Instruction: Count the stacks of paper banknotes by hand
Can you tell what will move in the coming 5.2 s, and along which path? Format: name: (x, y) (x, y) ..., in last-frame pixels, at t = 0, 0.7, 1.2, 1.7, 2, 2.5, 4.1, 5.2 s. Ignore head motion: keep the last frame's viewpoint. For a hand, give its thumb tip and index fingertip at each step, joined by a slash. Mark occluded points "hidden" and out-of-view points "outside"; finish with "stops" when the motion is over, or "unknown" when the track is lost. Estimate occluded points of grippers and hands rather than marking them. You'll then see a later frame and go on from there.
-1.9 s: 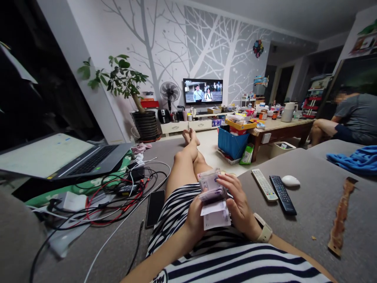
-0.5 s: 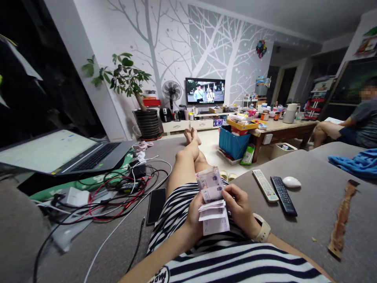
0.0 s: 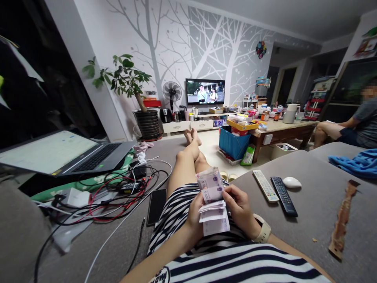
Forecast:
left hand: (202, 183)/(214, 183) (202, 182)/(214, 183) (204, 182)/(216, 183) (207, 185)/(215, 190) (212, 189)/(213, 192) (206, 185)/(213, 190) unknown
right hand: (223, 193)/(221, 200) (222, 193)/(221, 200) (224, 193)/(222, 197) (225, 191)/(226, 199) (224, 186)/(228, 187) (224, 186)/(228, 197) stops

